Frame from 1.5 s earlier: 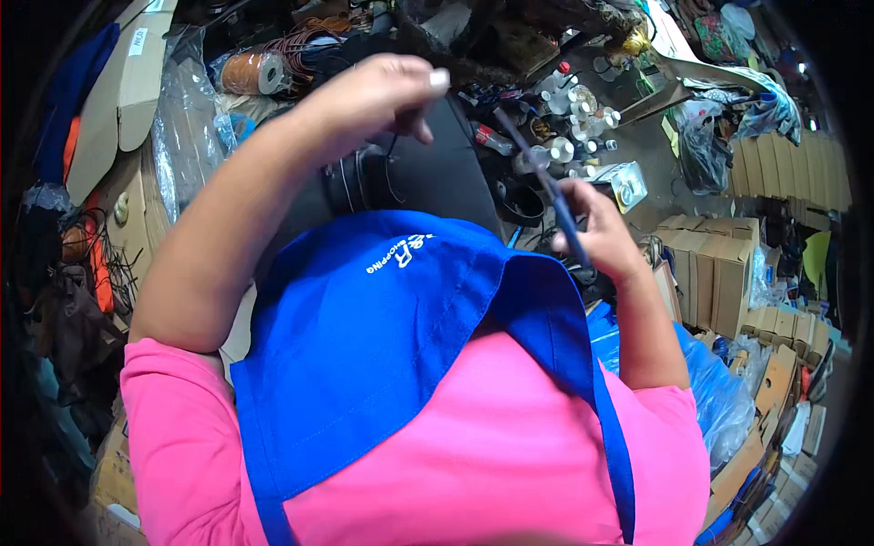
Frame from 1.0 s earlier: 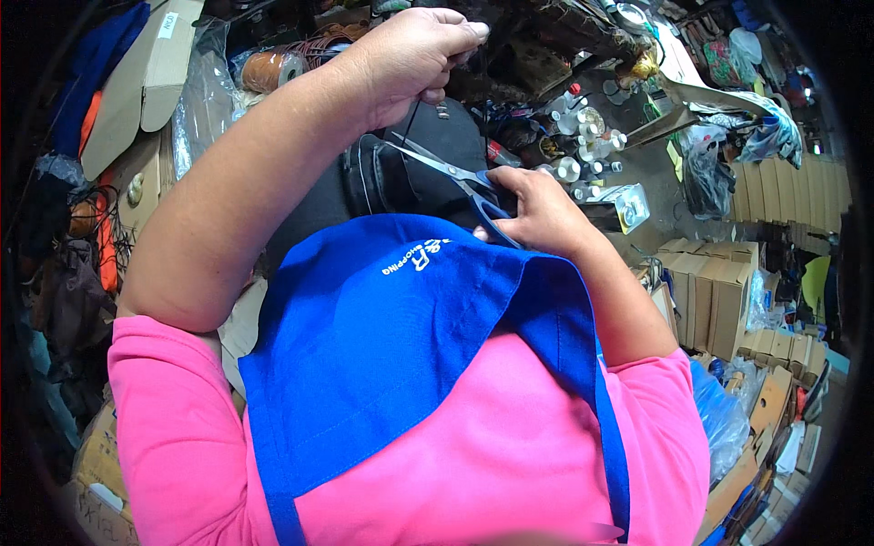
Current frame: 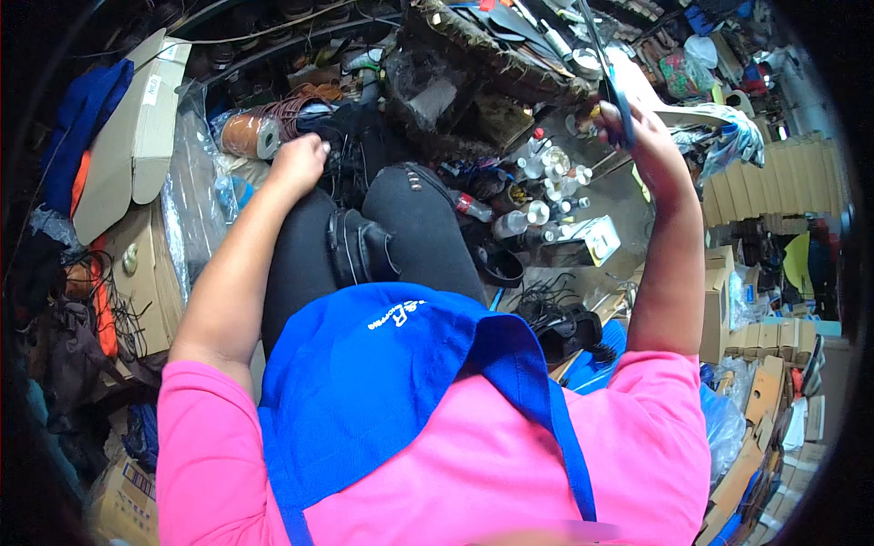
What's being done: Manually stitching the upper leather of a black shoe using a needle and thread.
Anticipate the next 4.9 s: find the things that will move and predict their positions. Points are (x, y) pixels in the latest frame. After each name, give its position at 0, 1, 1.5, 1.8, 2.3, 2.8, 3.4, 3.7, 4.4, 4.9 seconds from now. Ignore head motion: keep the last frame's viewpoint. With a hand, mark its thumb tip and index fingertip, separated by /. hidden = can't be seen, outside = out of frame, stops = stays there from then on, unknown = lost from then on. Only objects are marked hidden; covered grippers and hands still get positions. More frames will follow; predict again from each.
blue-handled scissors: (609, 79) (523, 44) stops
black leather shoe upper: (361, 247) (361, 247) (396, 263) (611, 274) (607, 325) (575, 345) (582, 343) (582, 343) hidden hidden
black thread: hidden hidden hidden hidden hidden hidden hidden (504, 199) (426, 162) (385, 211)
left hand: (328, 136)/(314, 146) (334, 138)/(320, 146) (293, 158)/(282, 160) (248, 146)/(240, 150) (218, 125)/(209, 124) (181, 101)/(173, 103) (373, 103)/(370, 101) (506, 181)/(489, 172) (363, 172)/(368, 161) (391, 210)/(390, 203)
right hand: (601, 110)/(593, 108) (390, 197)/(360, 162) (432, 271)/(410, 241) (650, 320)/(632, 277) (558, 348)/(571, 346) (521, 347)/(541, 349) (531, 373)/(542, 379) (533, 197)/(500, 161) (497, 169)/(492, 171) (408, 207)/(393, 181)

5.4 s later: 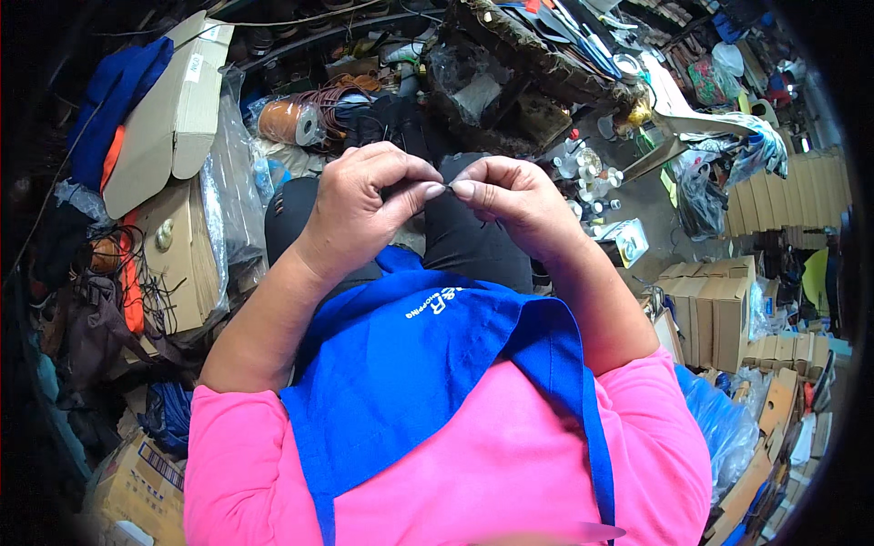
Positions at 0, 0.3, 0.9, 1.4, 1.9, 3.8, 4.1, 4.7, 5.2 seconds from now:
black thread: (449, 187) (457, 166) (450, 163) (452, 175) (446, 200) (441, 153) (452, 169) (492, 236) (492, 236)
left hand: (428, 191)/(427, 183) (434, 188)/(421, 184) (435, 170)/(439, 153) (431, 188)/(450, 179) (443, 207)/(444, 200) unknown
right hand: (461, 189)/(455, 194) (474, 170)/(460, 175) (458, 178)/(453, 171) (464, 181)/(456, 185) (460, 211)/(453, 210) (629, 235)/(624, 237) (666, 234)/(659, 234) (588, 261)/(588, 258) (536, 287)/(539, 282)

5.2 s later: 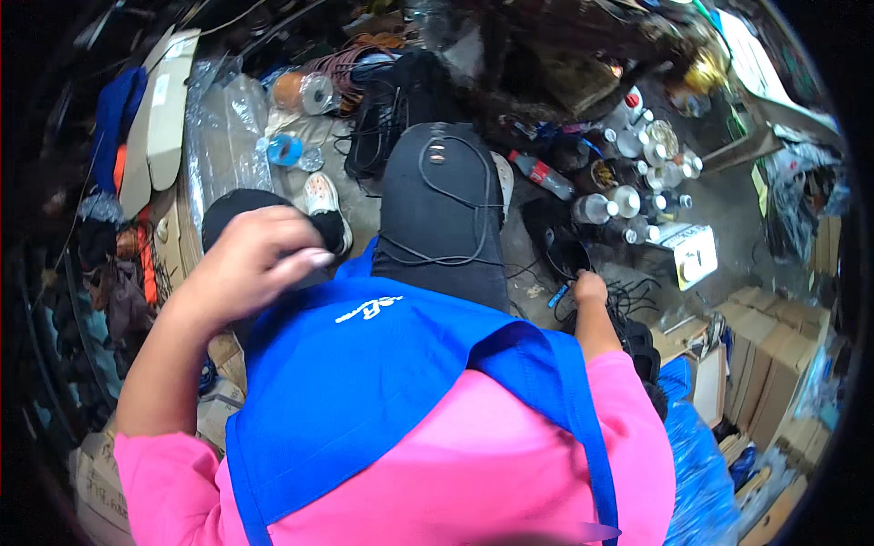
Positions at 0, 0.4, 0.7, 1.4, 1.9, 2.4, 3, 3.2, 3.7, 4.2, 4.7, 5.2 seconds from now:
black leather shoe upper: (557, 240) (567, 271) (465, 329) (311, 174) (331, 221) (371, 217) (299, 213) (276, 240) (289, 222) (290, 185) (290, 181) (202, 230)
left hand: (305, 260)/(297, 252) (294, 144)/(294, 129) (542, 320)/(551, 173) (263, 100)/(323, 95) (388, 267)/(411, 236) (411, 200)/(448, 215) (298, 190)/(352, 172) (315, 289)/(351, 222) (371, 229)/(401, 213) (347, 231)/(374, 181) (349, 279)/(402, 202) (288, 357)/(335, 270)
right hand: (573, 284)/(579, 278) (598, 279)/(609, 270) (705, 297)/(709, 273) unknown

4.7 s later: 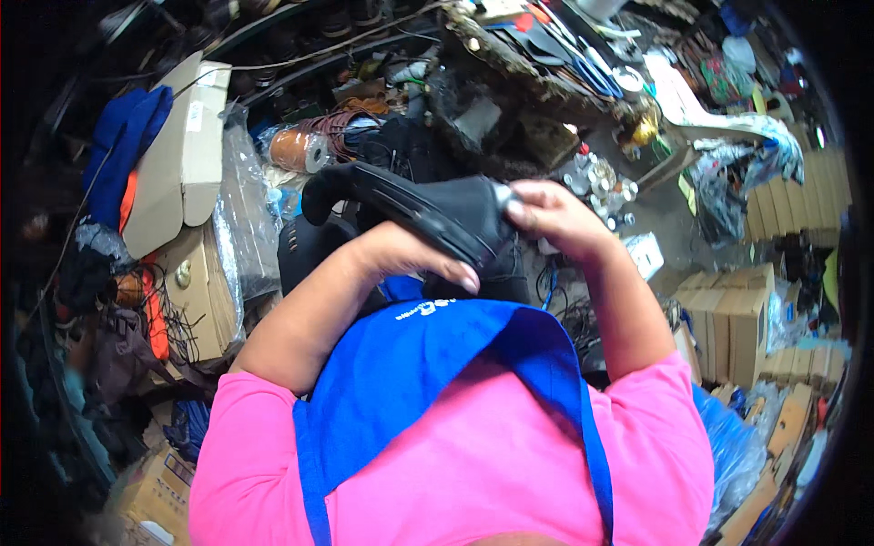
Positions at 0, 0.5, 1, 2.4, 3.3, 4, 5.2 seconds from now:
black leather shoe upper: (426, 212) (406, 237) (420, 196) (425, 219) (410, 231) (407, 228) (395, 223)
black thread: (493, 277) (493, 277) (493, 277) hidden (448, 234) (474, 271) hidden
left hand: (465, 288)/(484, 234) (456, 342)/(472, 275) (388, 176)/(426, 169) (426, 191)/(440, 196) (379, 201)/(416, 206) (378, 203)/(406, 210) (368, 197)/(395, 200)
right hand: (504, 216)/(490, 213) (509, 270)/(490, 253) (443, 176)/(440, 181) (429, 212)/(433, 224) (468, 230)/(460, 229) (434, 231)/(417, 220) (420, 222)/(399, 214)

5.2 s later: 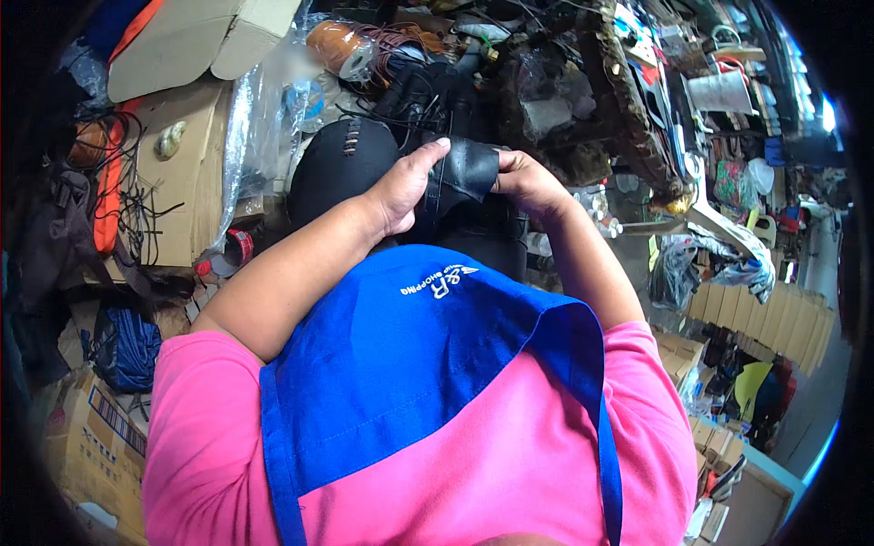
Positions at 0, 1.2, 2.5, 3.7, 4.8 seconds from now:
black leather shoe upper: (456, 177) (478, 178) (462, 163) (445, 160) (483, 173)
black thread: hidden (493, 232) (483, 223) (469, 223) (588, 203)
left hand: (445, 139)/(468, 155) (471, 135)/(488, 152) (448, 126)/(470, 141) (438, 117)/(461, 130) (487, 150)/(488, 149)
right hand: (480, 188)/(460, 170) (494, 182)/(481, 169) (675, 474)/(644, 476) (459, 181)/(459, 159) (751, 294)/(758, 279)

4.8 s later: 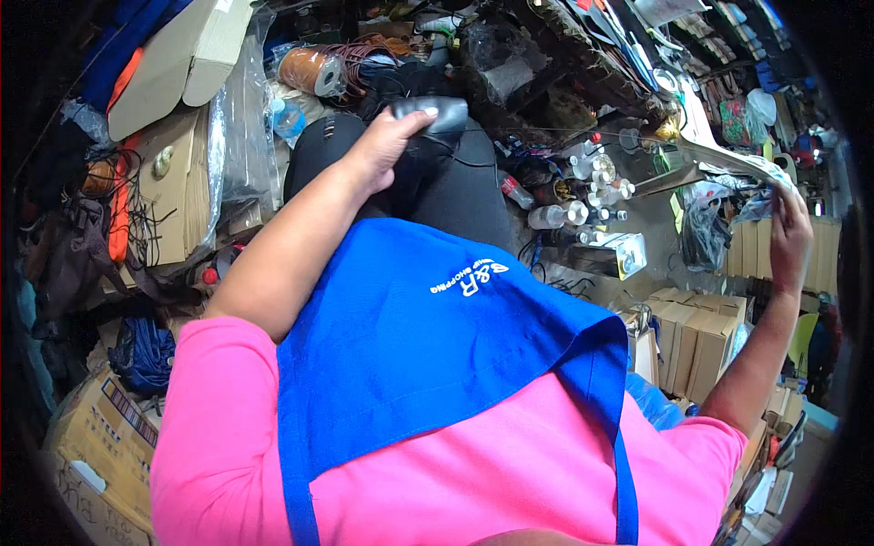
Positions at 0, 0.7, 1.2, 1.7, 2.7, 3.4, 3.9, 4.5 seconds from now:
black leather shoe upper: (429, 130) (410, 103) (357, 118) (375, 125) (428, 124) (383, 164) (383, 164) (373, 119)
black thread: (574, 153) (548, 149) (424, 97) (552, 135) hidden (456, 162) (436, 157) (469, 178)
metal needle: hidden hidden hidden hidden hidden hidden (484, 169) (401, 122)
left hand: (432, 111)/(438, 112) (397, 47)/(426, 53) (308, 76)/(355, 53) (346, 83)/(371, 81) (431, 104)/(433, 101) (480, 91)/(464, 58) (377, 36)/(361, 31) (368, 124)/(375, 117)
right hand: (773, 201)/(774, 180) (729, 251)/(719, 233) (477, 105)/(470, 104) (761, 178)/(752, 166) unknown

